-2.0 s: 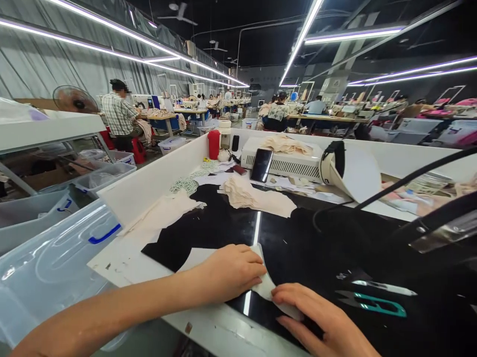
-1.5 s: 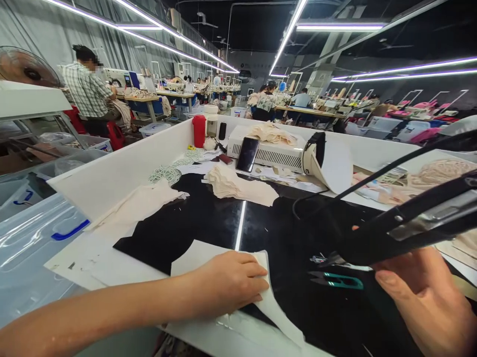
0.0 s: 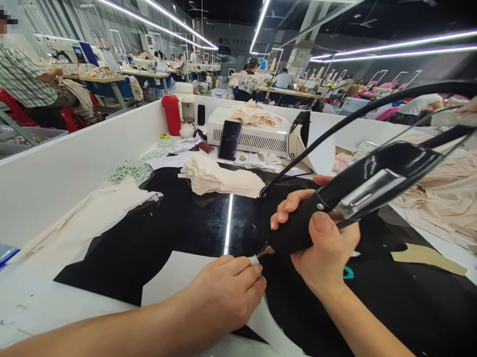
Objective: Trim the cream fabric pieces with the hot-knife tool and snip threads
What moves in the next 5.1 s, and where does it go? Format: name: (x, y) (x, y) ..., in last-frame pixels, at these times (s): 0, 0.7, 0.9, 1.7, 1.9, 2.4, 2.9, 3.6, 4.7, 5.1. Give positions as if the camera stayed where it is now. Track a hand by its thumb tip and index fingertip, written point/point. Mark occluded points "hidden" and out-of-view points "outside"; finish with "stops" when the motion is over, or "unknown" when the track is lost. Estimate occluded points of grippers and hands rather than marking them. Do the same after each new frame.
cream fabric piece: (190, 275) (186, 275) (185, 276) (187, 275) (187, 275) (187, 275) (187, 275) (187, 276) (184, 257) (186, 255)
black hot-knife tool: (350, 196) (354, 197) (355, 196) (364, 193) (368, 192) (355, 198) (355, 198) (345, 201) (413, 230) (420, 238)
left hand: (262, 285)/(262, 282) (255, 286)/(259, 282) (251, 289)/(256, 284) (252, 287)/(258, 281) (252, 290)/(258, 282) (254, 290)/(258, 283) (252, 289)/(257, 283) (254, 288)/(256, 282) (252, 274)/(254, 267) (256, 300)/(256, 286)
right hand: (308, 210)/(315, 182) (302, 210)/(313, 188) (304, 209)/(313, 189) (313, 205)/(321, 186) (319, 206)/(324, 189) (308, 213)/(317, 192) (304, 210)/(315, 191) (296, 211)/(306, 191) (348, 235)/(352, 207) (351, 244)/(355, 214)

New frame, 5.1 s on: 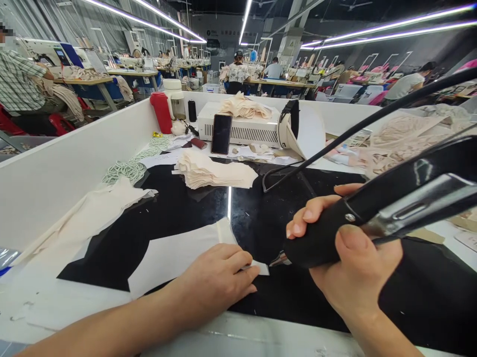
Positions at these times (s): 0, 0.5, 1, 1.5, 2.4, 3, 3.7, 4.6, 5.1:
cream fabric piece: (186, 250) (187, 251) (187, 252) (186, 251) (186, 253) (194, 255) stops
black hot-knife tool: (389, 206) (388, 206) (383, 204) (388, 205) (392, 215) (401, 227) (386, 215) (390, 219) (385, 224)
left hand: (256, 286)/(255, 273) (256, 285)/(255, 273) (257, 288)/(254, 277) (255, 286)/(252, 276) (256, 286)/(256, 276) (258, 289)/(255, 280) (262, 295)/(257, 283) stops
right hand: (333, 220)/(339, 193) (329, 219)/(337, 195) (326, 217)/(333, 195) (330, 216)/(338, 192) (329, 228)/(338, 202) (350, 233)/(360, 205) (336, 217)/(351, 196) (334, 219)/(353, 200) (340, 234)/(348, 205)

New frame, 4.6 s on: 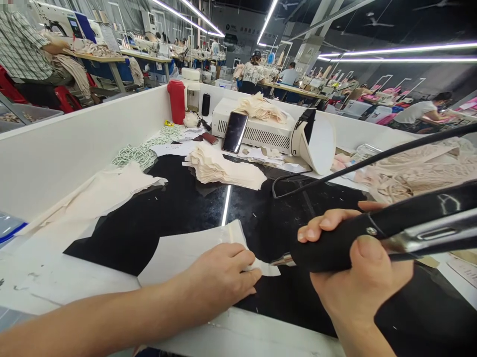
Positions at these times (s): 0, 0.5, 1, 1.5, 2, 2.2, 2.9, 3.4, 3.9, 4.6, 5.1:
cream fabric piece: (194, 248) (194, 245) (194, 245) (193, 244) (194, 242) (244, 243) (225, 257) (217, 258) (215, 259) stops
black hot-knife tool: (395, 228) (391, 231) (387, 228) (397, 240) (395, 230) (395, 213) (342, 197) (319, 190) (316, 190) stops
left hand: (253, 288)/(249, 278) (253, 288)/(249, 278) (253, 285)/(249, 276) (248, 283)/(243, 277) (250, 275)/(245, 272) (237, 248)/(235, 253) (233, 239)/(238, 237) (233, 255)/(240, 237) (230, 254)/(237, 237) stops
right hand: (343, 222)/(360, 208) (349, 235)/(356, 212) (337, 229)/(350, 210) (353, 235)/(363, 213) (346, 229)/(359, 212) (342, 207)/(363, 199) (304, 192)/(312, 195) (286, 188)/(295, 191) stops

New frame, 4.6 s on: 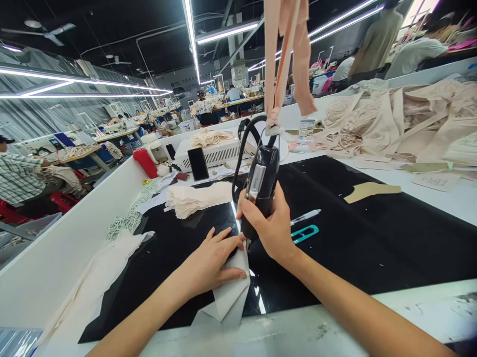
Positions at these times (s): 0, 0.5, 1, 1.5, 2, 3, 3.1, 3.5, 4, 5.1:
cream fabric piece: (230, 291) (229, 292) (230, 291) (231, 293) (230, 293) (229, 294) (229, 294) (230, 294) (234, 311) (238, 288)
black hot-knife tool: (259, 188) (260, 189) (261, 185) (263, 185) (262, 191) (264, 193) (263, 196) (262, 195) (269, 194) (296, 202)
left hand: (243, 276)/(243, 256) (241, 277)/(245, 253) (242, 278)/(246, 254) (242, 279)/(246, 256) (244, 279)/(247, 253) (244, 279)/(249, 252) (245, 279)/(250, 252) (246, 277)/(252, 250) (238, 282)/(242, 285) (231, 254)/(241, 255)
right hand: (236, 198)/(249, 194) (236, 198)/(249, 193) (236, 195)/(249, 193) (237, 199)/(250, 196) (235, 206)/(248, 202) (236, 209)/(250, 206) (235, 212)/(249, 208) (234, 212)/(249, 208) (238, 206)/(255, 201) (266, 224)/(273, 204)

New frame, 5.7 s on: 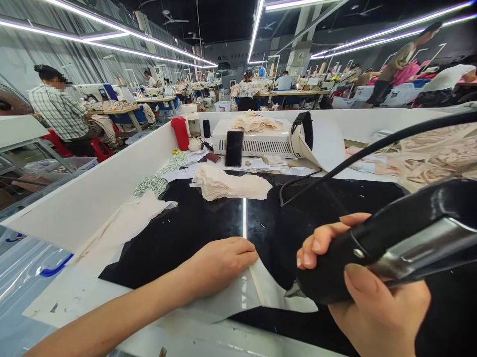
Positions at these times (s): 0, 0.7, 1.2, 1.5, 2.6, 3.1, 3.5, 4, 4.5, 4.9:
cream fabric piece: (242, 291) (249, 296) (252, 297) (250, 296) (247, 294) (254, 293) (254, 294) (255, 294) (253, 294) (228, 267)
black hot-knife tool: (399, 243) (357, 188) (341, 189) (339, 190) (365, 198) (352, 204) (350, 204) (363, 207) (376, 211) (435, 238)
left hand: (243, 258)/(255, 262) (253, 266)/(261, 264) (252, 266)/(260, 265) (253, 265)/(260, 265) (251, 263)/(261, 265) (252, 275)/(262, 277) (253, 277)/(262, 279) (253, 280)/(262, 280) (250, 277)/(262, 279) (257, 289)/(276, 294)
right hand: (338, 253)/(341, 225) (303, 197)/(320, 188) (290, 195)/(307, 188) (286, 197)/(302, 190) (306, 203)/(322, 193) (302, 211)/(315, 197) (302, 215)/(312, 199) (309, 217)/(320, 201) (322, 222)/(333, 205) (363, 249)/(371, 224)

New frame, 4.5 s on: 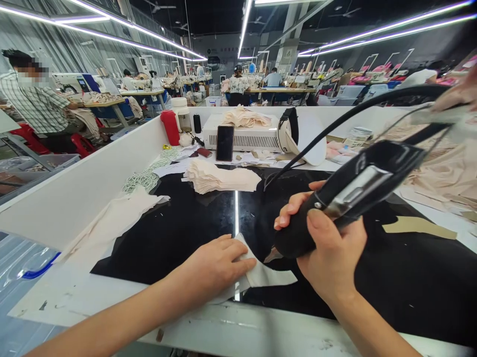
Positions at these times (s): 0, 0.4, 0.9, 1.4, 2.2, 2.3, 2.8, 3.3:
cream fabric piece: (244, 279) (220, 257) (217, 255) (218, 256) (218, 257) (218, 257) (235, 273) (230, 272)
black hot-knife tool: (347, 195) (391, 215) (387, 218) (355, 206) (341, 198) (336, 198) (337, 177) (342, 177)
left hand: (241, 264)/(252, 265) (248, 274)/(264, 277) (258, 281)/(262, 277) (257, 284)/(263, 279) (262, 284)/(267, 281) (262, 285)/(267, 281) (234, 243)/(233, 240) (229, 243)/(226, 248)
right hand: (302, 205)/(312, 191) (334, 225)/(343, 206) (328, 227)/(339, 208) (310, 216)/(319, 198) (295, 208)/(306, 194) (292, 208)/(304, 192) (297, 203)/(306, 189) (318, 238)/(309, 222)

